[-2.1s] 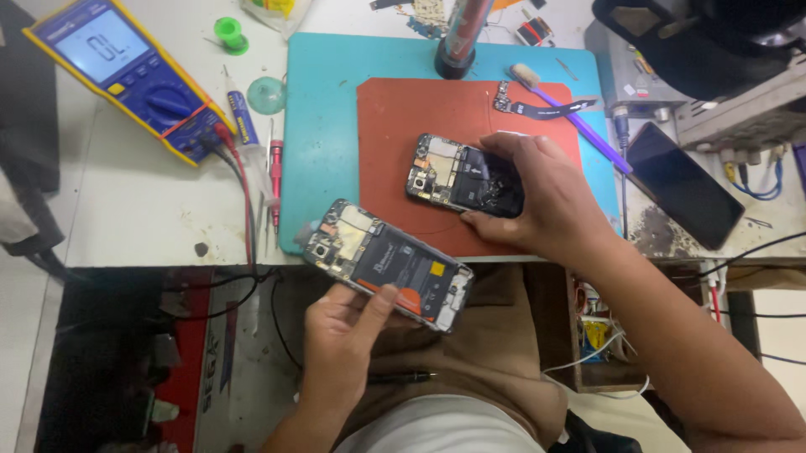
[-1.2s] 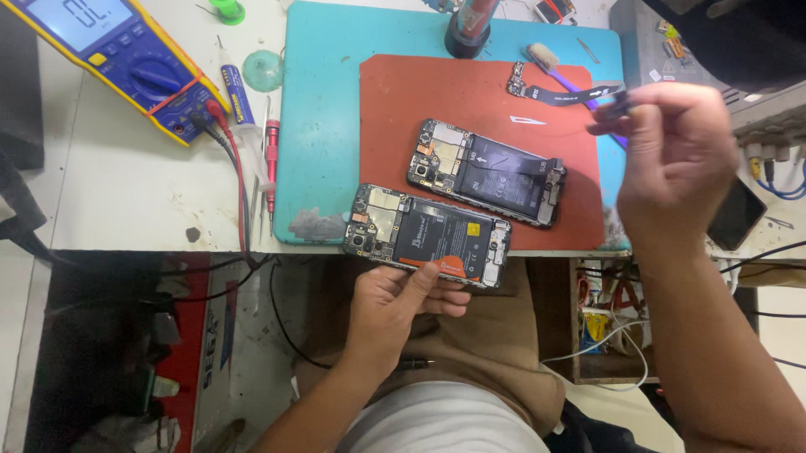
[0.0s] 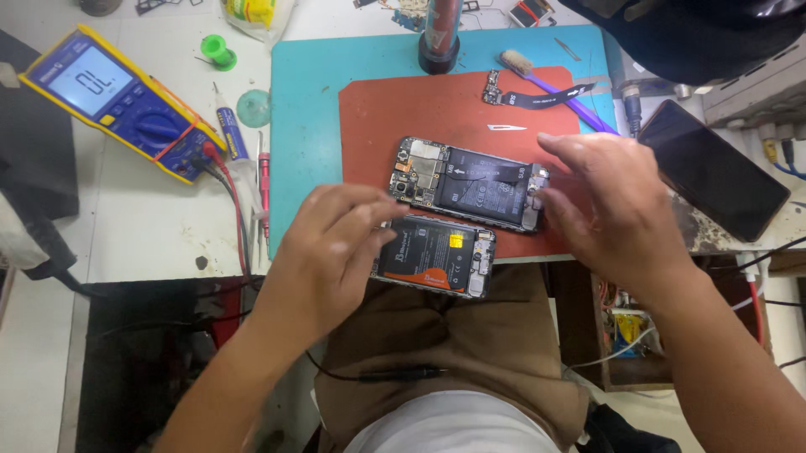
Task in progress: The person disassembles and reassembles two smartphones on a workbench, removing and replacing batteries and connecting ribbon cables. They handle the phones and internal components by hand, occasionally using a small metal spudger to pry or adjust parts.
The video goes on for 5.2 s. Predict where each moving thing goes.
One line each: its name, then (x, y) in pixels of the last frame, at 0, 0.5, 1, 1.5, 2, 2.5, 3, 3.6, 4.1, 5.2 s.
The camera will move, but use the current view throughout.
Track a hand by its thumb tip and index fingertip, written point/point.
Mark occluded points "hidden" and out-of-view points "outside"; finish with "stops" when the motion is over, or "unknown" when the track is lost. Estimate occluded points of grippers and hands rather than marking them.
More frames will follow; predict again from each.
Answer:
opened smartphone chassis (originally with black Mi battery): (469, 184) (473, 182) (469, 185) (473, 184) (472, 180) (476, 185) (495, 159) (505, 164) (495, 156) (454, 169)
black Mi battery: (484, 186) (484, 184) (482, 187) (486, 185) (485, 182) (484, 187) hidden hidden hidden (464, 168)
glossy printed ribbon cable with charging board: (486, 174) (486, 174) (486, 174) (499, 168) (546, 145) (529, 139) (557, 142) stops
left hand: (381, 239)/(393, 216) (429, 174)/(435, 162) (423, 175)/(437, 156) (436, 181)/(446, 144) (428, 197)/(456, 127) (421, 204)/(442, 136) (425, 148)/(429, 144) (440, 143)/(427, 153) (441, 154)/(434, 120) (424, 153)/(436, 109)
right hand: (548, 198)/(552, 144) (515, 209)/(534, 132) (515, 208)/(537, 132) (557, 173)/(559, 165) (584, 152)/(588, 141) (521, 201)/(543, 155) (549, 184)/(562, 199) (540, 198)/(555, 211) (550, 175)/(609, 140) (625, 72)/(625, 68)

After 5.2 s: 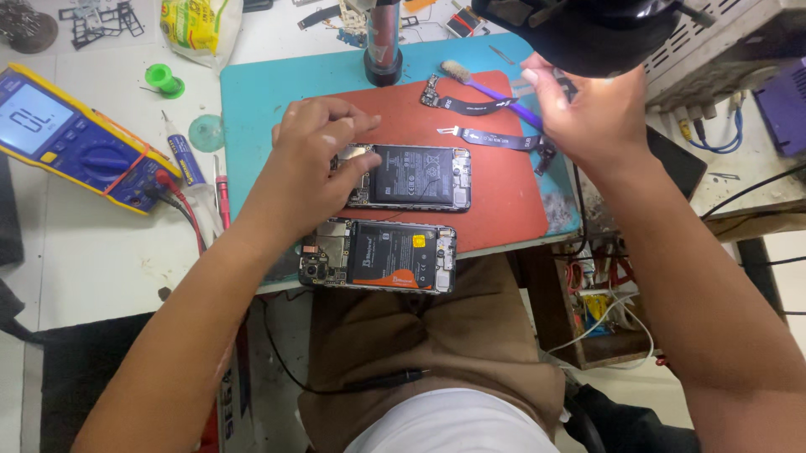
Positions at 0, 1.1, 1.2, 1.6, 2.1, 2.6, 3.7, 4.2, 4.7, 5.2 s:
opened smartphone chassis (originally with black Mi battery): (403, 176) (386, 190) stops
black Mi battery: (413, 175) (399, 189) stops
black ribbon cable with small circuit board: (469, 108) (369, 202) (362, 207) (352, 215) (382, 239) (137, 294) hidden hidden hidden hidden
yellow and blue multimeter: (76, 141) (76, 141) (76, 141) (76, 141) (76, 141) (76, 141) (64, 158) (52, 157) outside (47, 165)
left hand: (371, 165)/(376, 124) (357, 173)/(354, 108) (343, 181)/(341, 113) (333, 191)/(331, 134) (367, 239)/(382, 193) (139, 239)/(164, 217) (115, 184)/(94, 188) (150, 178)/(113, 155) (78, 189)/(68, 161) (309, 166)/(296, 116)
right hand: (537, 74)/(535, 70) (445, 218)/(446, 197) (471, 221)/(482, 190) (509, 239)/(521, 215) (420, 239)/(437, 202) (540, 224)/(553, 201) (551, 271)/(565, 247) (541, 293)/(547, 270) (524, 298)/(534, 277) (526, 293)/(539, 272)

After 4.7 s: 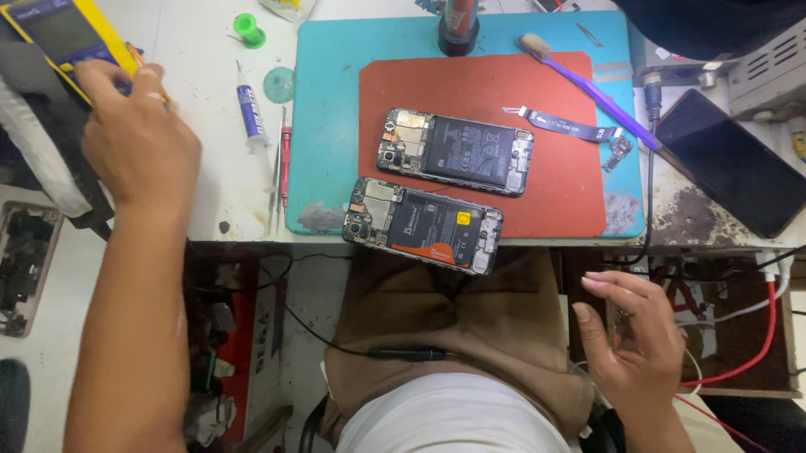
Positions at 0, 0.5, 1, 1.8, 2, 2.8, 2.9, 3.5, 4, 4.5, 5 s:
opened smartphone chassis (originally with black Mi battery): (455, 152) (455, 152) (482, 162) (475, 157) (474, 156) (466, 159) (468, 160) (475, 162) stops
black Mi battery: (469, 151) (469, 151) (498, 163) (489, 156) (489, 157) (482, 159) (484, 167) (521, 86) (492, 60) (484, 62) (484, 62)
yellow and blue multimeter: (78, 44) (166, 63) stops
left hand: (164, 110)/(160, 83) (376, 124)/(374, 69) (448, 194)/(470, 128) (437, 199)/(478, 130) (440, 199)/(480, 126) (412, 190)/(426, 128) (412, 190)/(425, 128) (493, 102)/(487, 57) (463, 80)/(462, 45) (510, 162)/(526, 156) (503, 160)/(528, 152)
right hand: (576, 302)/(593, 282) (580, 297)/(601, 277) (540, 207)/(571, 137) (519, 204)/(539, 133) (513, 205)/(535, 128) (509, 190)/(512, 129) (514, 180)/(514, 129) (551, 97)/(562, 66) (561, 157)/(566, 147) (570, 152)/(567, 148) (564, 152)/(561, 146)

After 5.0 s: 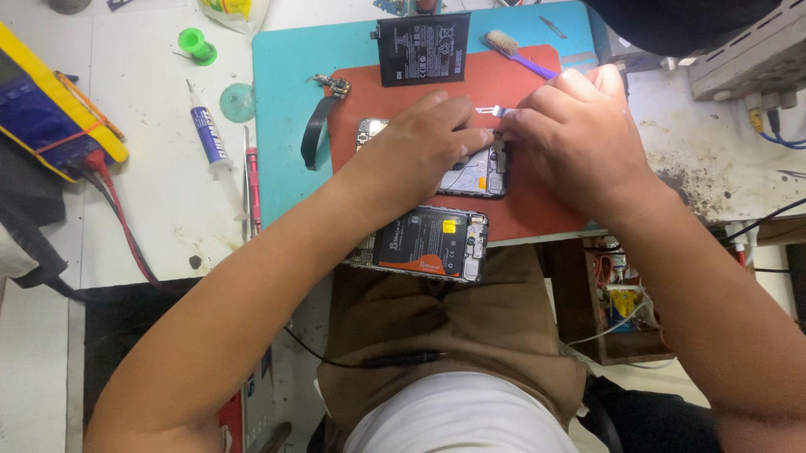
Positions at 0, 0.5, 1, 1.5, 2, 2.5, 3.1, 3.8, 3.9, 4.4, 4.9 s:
left hand: (458, 151)/(482, 140) (456, 153)/(481, 143) (460, 155)/(482, 143) (458, 155)/(482, 143) (460, 155)/(482, 140) (407, 131)/(419, 127) (455, 159)/(481, 148) (461, 165)/(495, 141) (460, 166)/(495, 143) (385, 147)/(398, 145) (385, 183)/(382, 161)
right hand: (519, 135)/(514, 129) (518, 135)/(513, 127) (519, 136)/(514, 128) (520, 133)/(514, 133) (517, 135)/(511, 131) (512, 134)/(508, 134) (508, 136)/(507, 134) (510, 136)/(505, 132) (508, 138)/(504, 131) (507, 138)/(510, 132) (502, 137)/(505, 136)

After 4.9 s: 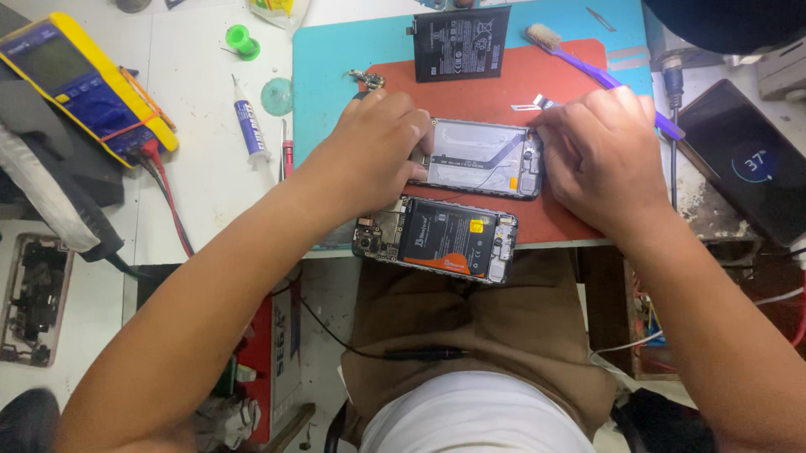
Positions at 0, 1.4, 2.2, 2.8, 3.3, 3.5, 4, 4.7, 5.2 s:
opened smartphone chassis (originally with black Mi battery): (467, 157) (450, 124) stops
opened smartphone chassis (originally with orange-trimmed battery): (435, 239) (441, 219) (445, 202) (444, 207) (445, 207) (438, 213) (441, 212) stops
black and orange battery: (448, 240) (453, 218) (459, 201) (458, 214) (452, 216) (438, 221) (264, 190) (308, 176) (308, 176)
thin angled flex cable: hidden hidden hidden hidden hidden hidden (461, 215) (461, 212) (475, 202)
left hand: (422, 175)/(420, 153) (395, 218)/(396, 194) (433, 246)/(427, 163) (464, 222)/(514, 201) (452, 230)/(521, 206) (449, 202)/(478, 195) (272, 154)/(274, 131) (398, 221)/(418, 203) (438, 189)/(447, 183)
right hand: (545, 135)/(548, 134) (498, 262)/(505, 196) (531, 161)/(542, 146) (505, 250)/(550, 158) (501, 241)/(548, 151) (504, 245)/(550, 157) (505, 250)/(545, 167) (513, 236)/(533, 180) (513, 235)/(531, 175)

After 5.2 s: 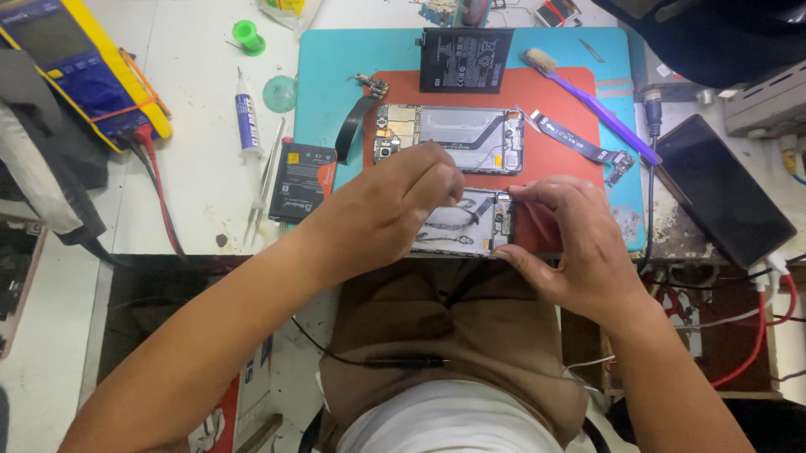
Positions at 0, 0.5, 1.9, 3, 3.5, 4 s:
thin angled flex cable: (469, 216) (460, 187) (492, 139) (484, 184) (479, 206) (394, 206)
left hand: (432, 202)/(442, 197) (434, 169)/(431, 171) (492, 216)/(507, 171) (484, 201)/(487, 200) (459, 214)/(467, 208) (371, 218)/(377, 209)
right hand: (503, 251)/(524, 192) (497, 248)/(525, 189) (520, 198)/(516, 182) (522, 202)/(511, 186) (535, 198)/(536, 183) (527, 191)/(537, 177)

